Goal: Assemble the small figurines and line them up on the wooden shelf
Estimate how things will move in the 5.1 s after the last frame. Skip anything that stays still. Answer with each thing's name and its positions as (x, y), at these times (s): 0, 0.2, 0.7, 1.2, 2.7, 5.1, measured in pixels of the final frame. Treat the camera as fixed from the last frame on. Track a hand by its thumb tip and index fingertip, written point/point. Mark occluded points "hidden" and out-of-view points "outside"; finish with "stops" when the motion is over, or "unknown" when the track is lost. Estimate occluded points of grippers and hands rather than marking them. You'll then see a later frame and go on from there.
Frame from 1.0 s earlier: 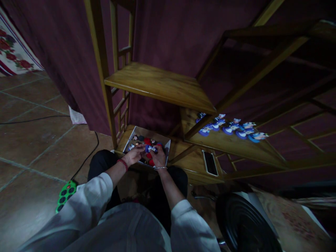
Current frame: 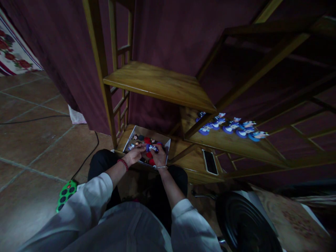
small blue and white figurine with a round purple base: (152, 148) (152, 148) (152, 149) (152, 149) (154, 149) (143, 151)
left hand: (146, 148)/(147, 146) (147, 148)/(147, 146) (147, 148)/(147, 146) (147, 147)/(147, 146) (148, 149)/(146, 148) (141, 149)/(139, 149)
right hand: (152, 149)/(153, 146) (152, 149)/(152, 146) (152, 150)/(152, 147) (152, 149)/(152, 146) (152, 149)/(152, 146) (144, 154)/(141, 151)

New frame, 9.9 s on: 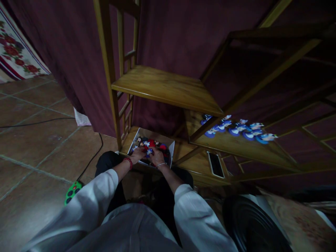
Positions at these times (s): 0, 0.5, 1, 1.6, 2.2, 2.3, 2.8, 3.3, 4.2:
small blue and white figurine with a round purple base: (149, 151) (151, 149) (155, 149) (164, 153) (181, 161) (184, 163) (205, 168) (234, 164) (243, 143)
left hand: (147, 155)/(149, 151) (152, 151)/(149, 149) (155, 152)/(152, 150) (165, 158)/(162, 155) (179, 165)/(180, 163) (181, 167)/(183, 165) (200, 173)/(203, 170) (225, 169)/(229, 165) (237, 159)/(246, 153)
right hand: (151, 154)/(149, 149) (153, 152)/(152, 146) (156, 152)/(155, 150) (164, 158)/(163, 153) (179, 167)/(179, 161) (182, 169)/(181, 162) (202, 175)/(203, 167) (233, 173)/(233, 163) (239, 149)/(239, 143)

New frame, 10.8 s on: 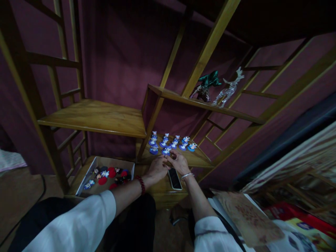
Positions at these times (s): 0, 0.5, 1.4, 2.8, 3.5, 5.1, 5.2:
left hand: (166, 167)/(173, 164) (163, 169)/(169, 168) (124, 193)/(128, 196) outside (98, 196)/(102, 197) (95, 187)/(97, 184) (93, 185)/(96, 180)
right hand: (167, 155)/(168, 152) (170, 156)/(171, 151) (129, 188)/(129, 187) outside (106, 196)/(104, 198) (105, 189)/(99, 188) (106, 189)/(100, 188)

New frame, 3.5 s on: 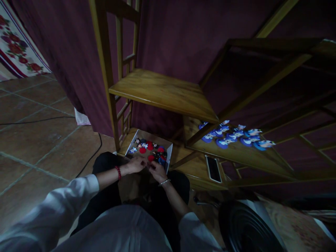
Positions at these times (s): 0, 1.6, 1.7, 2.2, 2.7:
left hand: (144, 164)/(147, 166) (139, 155)/(140, 153) (138, 154)/(139, 150) stops
right hand: (149, 166)/(147, 167) (146, 159)/(141, 157) (146, 160)/(141, 157) (145, 160)/(141, 158) (142, 162)/(140, 161)

